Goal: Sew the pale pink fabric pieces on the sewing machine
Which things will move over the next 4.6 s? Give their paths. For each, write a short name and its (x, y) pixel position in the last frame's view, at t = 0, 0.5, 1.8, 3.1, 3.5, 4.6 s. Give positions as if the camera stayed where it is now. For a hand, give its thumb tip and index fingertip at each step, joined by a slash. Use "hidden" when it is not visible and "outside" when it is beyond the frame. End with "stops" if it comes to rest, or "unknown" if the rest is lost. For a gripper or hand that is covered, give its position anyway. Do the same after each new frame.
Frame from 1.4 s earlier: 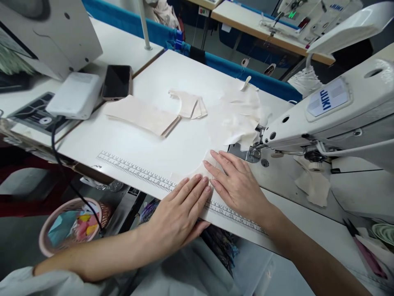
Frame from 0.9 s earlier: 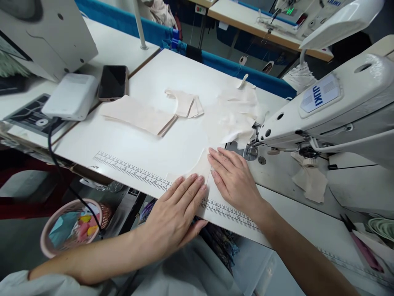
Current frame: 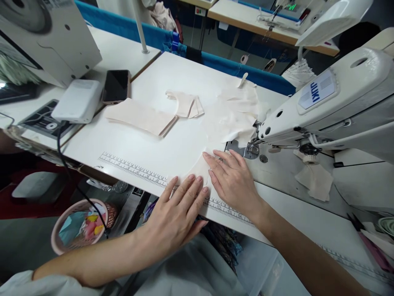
small curved pale pink fabric piece: (198, 168) (201, 168) (197, 173) (203, 168) (193, 176) (239, 169)
left hand: (206, 218)/(208, 189) (207, 218)/(210, 190) (200, 217)/(200, 188) (181, 212)/(185, 187) (178, 215)/(182, 191) (247, 221)/(242, 185)
right hand: (211, 172)/(202, 154) (223, 171)/(210, 159) (207, 177)/(201, 160) (200, 199)/(184, 186) (207, 196)/(193, 185) (257, 170)/(245, 162)

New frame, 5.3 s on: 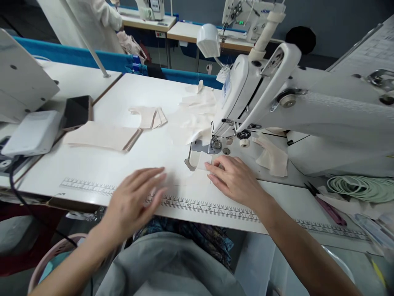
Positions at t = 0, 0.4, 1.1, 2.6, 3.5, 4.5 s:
small curved pale pink fabric piece: (201, 169) (201, 165) (201, 164) (197, 160) stops
long pale pink fabric piece: (102, 136) (102, 136) (119, 139) (124, 180) (132, 180) (116, 183)
left hand: (163, 189)/(170, 175) (110, 150)/(116, 150) (118, 142)/(116, 145) (157, 214)/(157, 186) (158, 215)/(163, 190) (117, 215)/(114, 193)
right hand: (211, 175)/(205, 167) (213, 171)/(207, 162) (215, 168)/(208, 161) (192, 182)/(172, 170) (176, 178)/(156, 167) (122, 186)/(109, 177)

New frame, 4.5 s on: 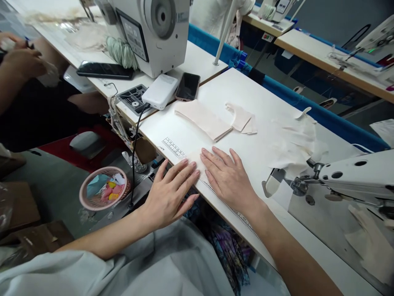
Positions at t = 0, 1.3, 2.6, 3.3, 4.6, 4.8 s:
long pale pink fabric piece: (202, 164) (224, 186) (223, 176) (262, 210) (292, 197) (291, 197)
left hand: (196, 194)/(201, 173) (203, 160)/(203, 159) (219, 213)/(238, 205) (252, 194)/(245, 195) (294, 184)/(293, 184) (290, 184)/(294, 184)
right hand: (207, 171)/(198, 156) (250, 184)/(245, 187) (286, 207)/(270, 206) (276, 241)/(255, 227) (308, 221)/(290, 215) (307, 220)/(289, 216)

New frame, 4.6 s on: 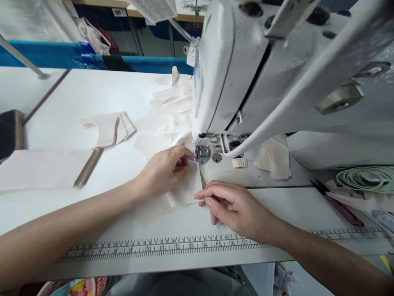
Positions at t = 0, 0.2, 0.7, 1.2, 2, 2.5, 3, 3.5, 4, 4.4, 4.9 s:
long pale pink fabric piece: (172, 196) (174, 195) (170, 199) (168, 200) (168, 203) (168, 202) (168, 202) (171, 199) (197, 186) stops
small curved pale pink fabric piece: (274, 158) (274, 158) (274, 158) (274, 158) (274, 158) (274, 158) (274, 158) (274, 158) (274, 158) (274, 154) (282, 154)
left hand: (187, 163)/(191, 161) (186, 164)/(191, 161) (187, 165)/(189, 163) (187, 167)/(189, 154) (155, 208)/(160, 205) (154, 206)/(159, 200) (156, 205)/(162, 198) (155, 207)/(163, 199) (158, 232)/(175, 222) (273, 221)/(275, 218) (286, 166)/(284, 172)
right hand: (205, 200)/(195, 203) (205, 198)/(196, 203) (208, 185)/(197, 179) (200, 180)/(195, 166) (204, 179)/(194, 167) (205, 179)/(193, 167) (205, 179)/(194, 167) (205, 179)/(194, 166) (280, 165)/(273, 161) (288, 165)/(284, 169) (296, 165)/(288, 169)

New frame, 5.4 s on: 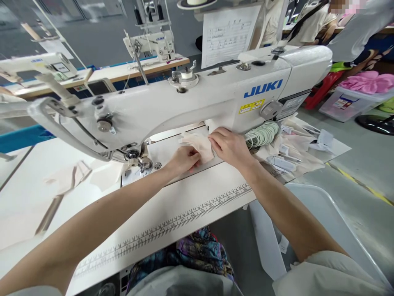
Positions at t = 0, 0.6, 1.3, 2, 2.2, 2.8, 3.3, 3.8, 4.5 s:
small curved pale pink fabric piece: (202, 148) (213, 144) (132, 238) (123, 204) (128, 197) (134, 193) (134, 193) (137, 193) (138, 190)
left hand: (196, 156)/(197, 159) (203, 153)/(205, 152) (136, 222)/(141, 222) (126, 183)/(124, 187) (129, 179)/(130, 181) (132, 178)/(133, 180) (133, 178)/(134, 180) (132, 179)/(133, 180) (133, 196)/(138, 187)
right hand: (211, 139)/(208, 143) (222, 130)/(217, 133) (136, 223)/(141, 221) (125, 209)/(127, 212) (129, 202)/(132, 206) (137, 199)/(138, 205) (137, 198)/(140, 206) (142, 191)/(141, 183) (144, 193)/(145, 187)

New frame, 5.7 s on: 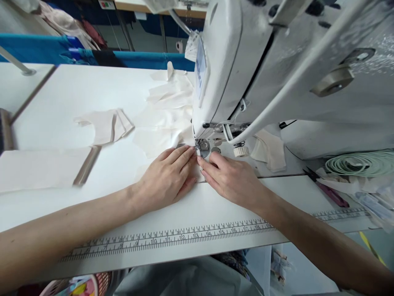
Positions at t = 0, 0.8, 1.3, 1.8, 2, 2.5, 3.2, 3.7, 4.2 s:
left hand: (196, 176)/(197, 161) (195, 175)/(194, 159) (194, 173)/(196, 154) (195, 173)/(196, 154) (197, 181)/(197, 158) (190, 182)/(192, 181) (196, 178)/(194, 178) (196, 178)/(196, 178) (196, 179)/(198, 176)
right hand: (204, 170)/(198, 158) (204, 168)/(198, 156) (216, 151)/(217, 153) (218, 148)/(221, 153) (214, 163)/(211, 161) (210, 181)/(205, 176) (208, 175)/(205, 175) (214, 184)/(206, 182) (211, 187)/(204, 181)

